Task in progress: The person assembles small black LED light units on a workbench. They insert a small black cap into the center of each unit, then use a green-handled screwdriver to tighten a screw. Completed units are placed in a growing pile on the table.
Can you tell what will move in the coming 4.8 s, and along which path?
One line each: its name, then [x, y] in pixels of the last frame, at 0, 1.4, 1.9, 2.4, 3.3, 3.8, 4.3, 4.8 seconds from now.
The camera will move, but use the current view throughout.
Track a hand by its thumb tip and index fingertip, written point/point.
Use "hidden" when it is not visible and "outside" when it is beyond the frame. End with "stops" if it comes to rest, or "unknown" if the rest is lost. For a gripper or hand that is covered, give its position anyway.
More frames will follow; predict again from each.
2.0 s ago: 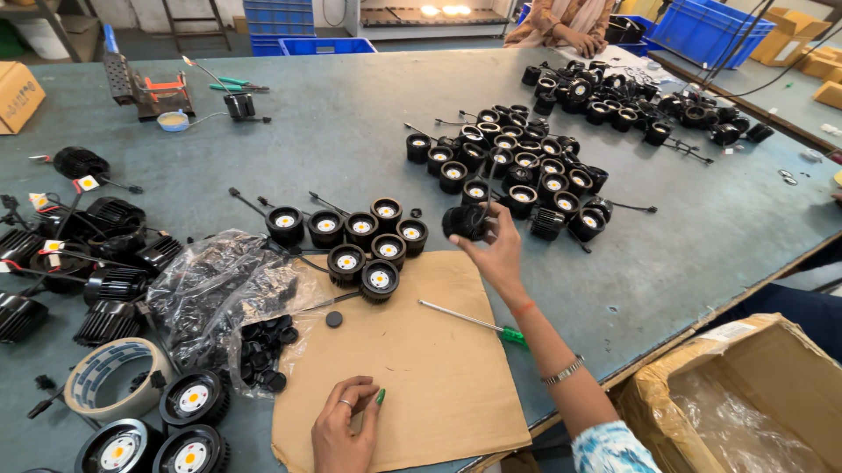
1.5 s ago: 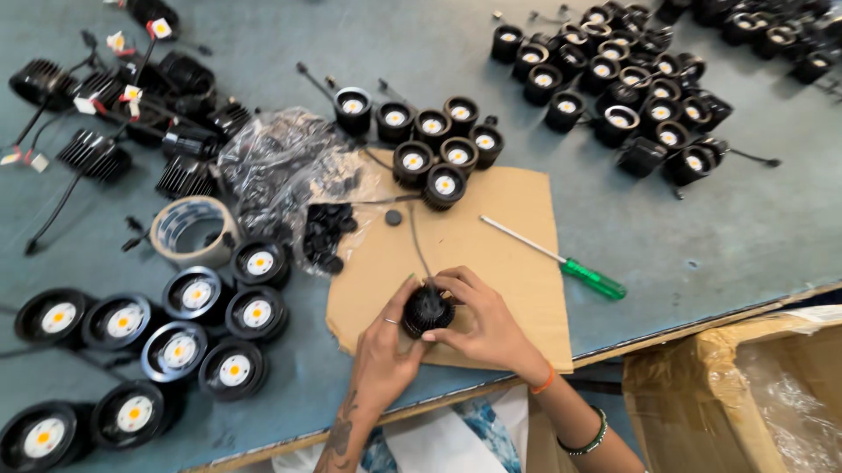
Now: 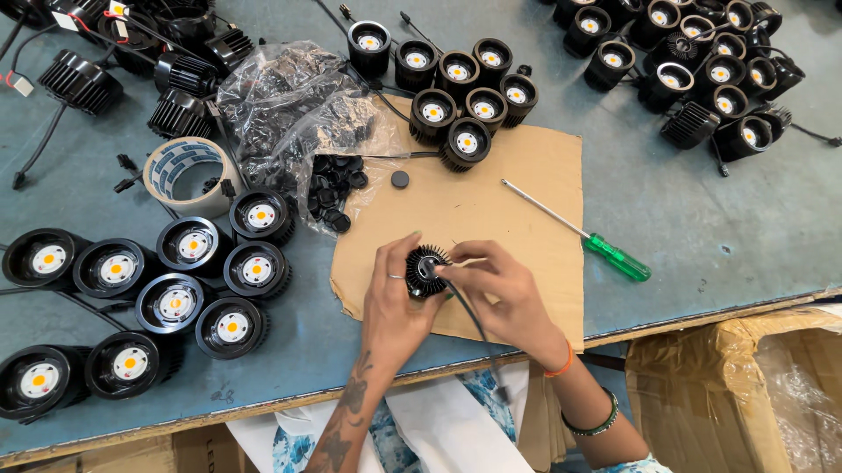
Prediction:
small round black cap: [400, 179] [424, 200] [449, 220] [447, 268] [440, 267] stops
green-handled screwdriver: [578, 231] [578, 231] [578, 231] [578, 231] [578, 231] [578, 231] [579, 232] [653, 198]
left hand: [449, 295]/[416, 232] [428, 298]/[440, 285] [430, 300]/[437, 283] [434, 300]/[441, 280] [440, 299]/[426, 271] [438, 304]/[435, 273] [435, 303]/[432, 273] [440, 301]/[436, 267]
right hand: [466, 287]/[443, 272] [431, 208]/[420, 196] [455, 236]/[439, 212] [459, 273]/[440, 252] [451, 278]/[443, 263] [471, 264]/[461, 238] [591, 248]/[593, 233] [620, 204]/[583, 256]

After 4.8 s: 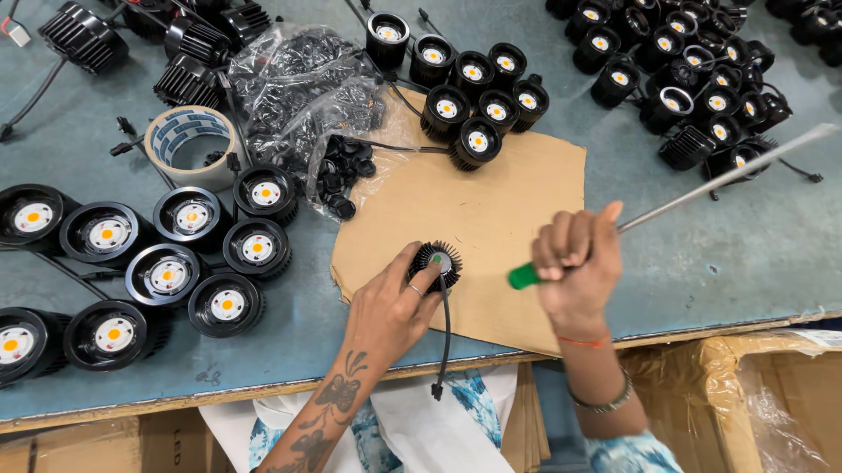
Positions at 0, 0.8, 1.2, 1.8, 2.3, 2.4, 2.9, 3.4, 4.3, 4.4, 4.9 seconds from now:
black finned LED unit with cable: [435, 265] [436, 266] [439, 267] [441, 268] [433, 266] [436, 265] [438, 265] [427, 252] [521, 158] stops
green-handled screwdriver: [658, 210] [545, 214] [614, 247] [567, 215] [515, 203] [542, 188] [555, 230] [457, 238] stops
left hand: [437, 298]/[436, 263] [437, 273]/[443, 243] [436, 272]/[445, 250] [442, 273]/[445, 255] [448, 295]/[420, 210] [448, 296]/[422, 212] [444, 299]/[433, 225] [413, 276]/[409, 222] [539, 379]/[588, 358] [642, 467]/[748, 454] [820, 260]/outside
right hand: [625, 214]/[584, 263] [492, 221]/[491, 264] [563, 237]/[530, 277] [500, 223]/[495, 263] [460, 216]/[463, 256] [497, 203]/[490, 241] [535, 198]/[539, 237] [452, 288]/[451, 224] [500, 174]/[536, 129] [499, 176]/[533, 134] [503, 180]/[531, 139]

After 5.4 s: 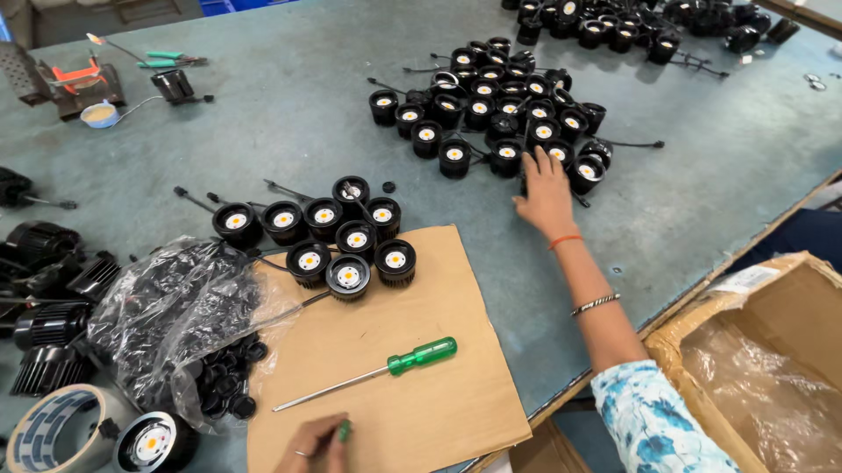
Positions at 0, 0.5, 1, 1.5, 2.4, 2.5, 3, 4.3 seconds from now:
black finned LED unit with cable: [537, 181] [556, 218] [529, 256] [577, 225] [369, 434] [372, 427] [370, 412] [362, 428]
small round black cap: [388, 187] [388, 187] [388, 187] [388, 187] [388, 187] [388, 187] [403, 195] [389, 370]
black finned LED unit with cable: [507, 158] [507, 158] [507, 158] [472, 174] [481, 197] stops
left hand: [340, 420]/[340, 408] [350, 429]/[351, 420] [351, 436]/[355, 423] [350, 433]/[353, 421] [402, 440]/[353, 400] [403, 435]/[356, 395] [363, 382]/[372, 363] [395, 434]/[344, 392]
right hand: [514, 199]/[524, 153] [536, 230]/[565, 196] [521, 264]/[553, 229] [611, 207]/[580, 202] [413, 286]/[400, 278] [418, 191]/[409, 181] [407, 202]/[396, 196] [362, 386]/[357, 384]

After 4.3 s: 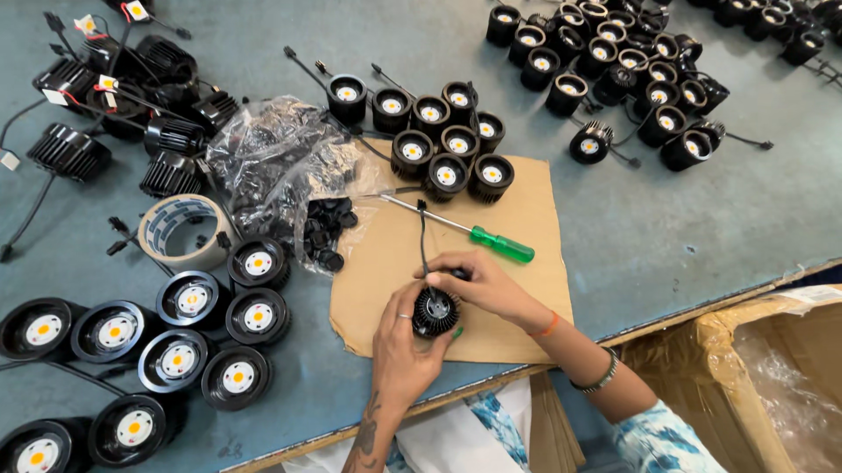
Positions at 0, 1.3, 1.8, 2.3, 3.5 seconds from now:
small round black cap: [458, 275] [491, 274] [491, 276] [490, 286] [486, 290]
left hand: [456, 327]/[422, 278] [438, 333]/[440, 315] stops
right hand: [432, 281]/[424, 279] [490, 293]/[482, 264] [495, 287]/[488, 266] [486, 298]/[485, 278] [494, 304]/[480, 287]

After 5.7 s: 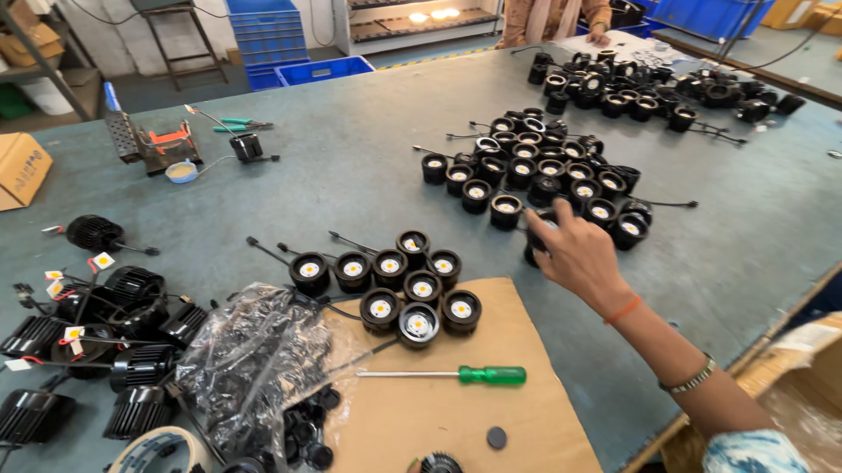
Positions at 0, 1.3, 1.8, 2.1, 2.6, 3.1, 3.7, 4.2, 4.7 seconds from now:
black finned LED unit with cable: [438, 466] outside [444, 471] [443, 472] [429, 472] outside [425, 468] stops
small round black cap: [496, 438] [495, 425] [491, 404] [497, 403] [493, 402] [487, 407] [489, 421] stops
black finned LED unit with cable: [542, 236] [531, 268] stops
left hand: [445, 471]/[431, 452] outside outside outside outside outside outside stops
right hand: [541, 253]/[529, 215] [497, 443]/[487, 419] [498, 425]/[486, 413] [494, 434]/[493, 424] [491, 429]/[494, 421] [492, 429]/[490, 422] [495, 435]/[491, 407] stops

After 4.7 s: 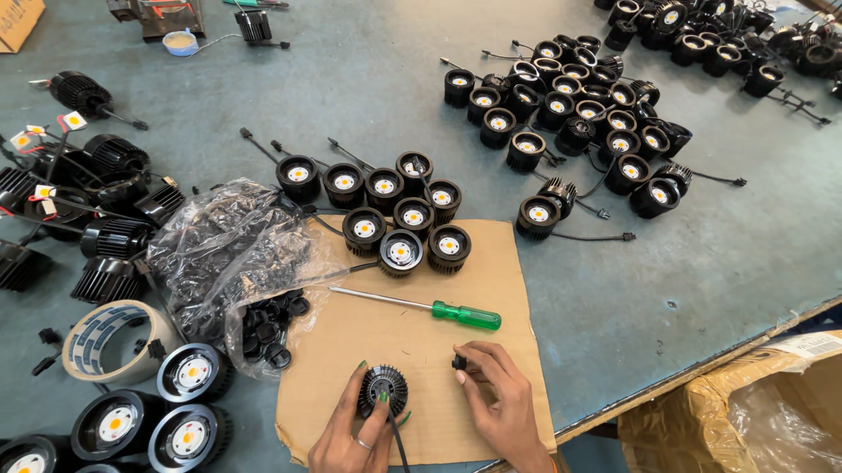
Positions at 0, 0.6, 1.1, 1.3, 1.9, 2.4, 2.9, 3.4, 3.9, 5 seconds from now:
green-handled screwdriver: [417, 306] [417, 306] [417, 306] [417, 306] [417, 306] [417, 306] [417, 306] [417, 306] [417, 306] [486, 352]
black finned LED unit with cable: [382, 392] [392, 380] [397, 372] [398, 372] [399, 379] [403, 376] [402, 382] [401, 389] [395, 390] [399, 382]
small round black cap: [459, 361] [473, 343] [415, 352] [414, 355] [409, 367] [404, 369] [410, 373] [410, 384] [401, 383] [403, 373]
left hand: [393, 418]/[385, 399] [401, 406]/[397, 388] [406, 400]/[405, 377] [406, 399]/[405, 380] [401, 404]/[408, 385] [410, 405]/[412, 383] [415, 410]/[411, 391] [415, 415]/[391, 382] [407, 426]/[396, 390] [412, 412]/[400, 381]
right hand: [462, 375]/[458, 349] [474, 353]/[471, 330] [425, 365]/[415, 339] [423, 364]/[413, 341] [418, 372]/[401, 351] [412, 375]/[397, 355] [418, 381]/[406, 362] [417, 393]/[410, 377] [439, 360]/[424, 343] [449, 340]/[459, 379]

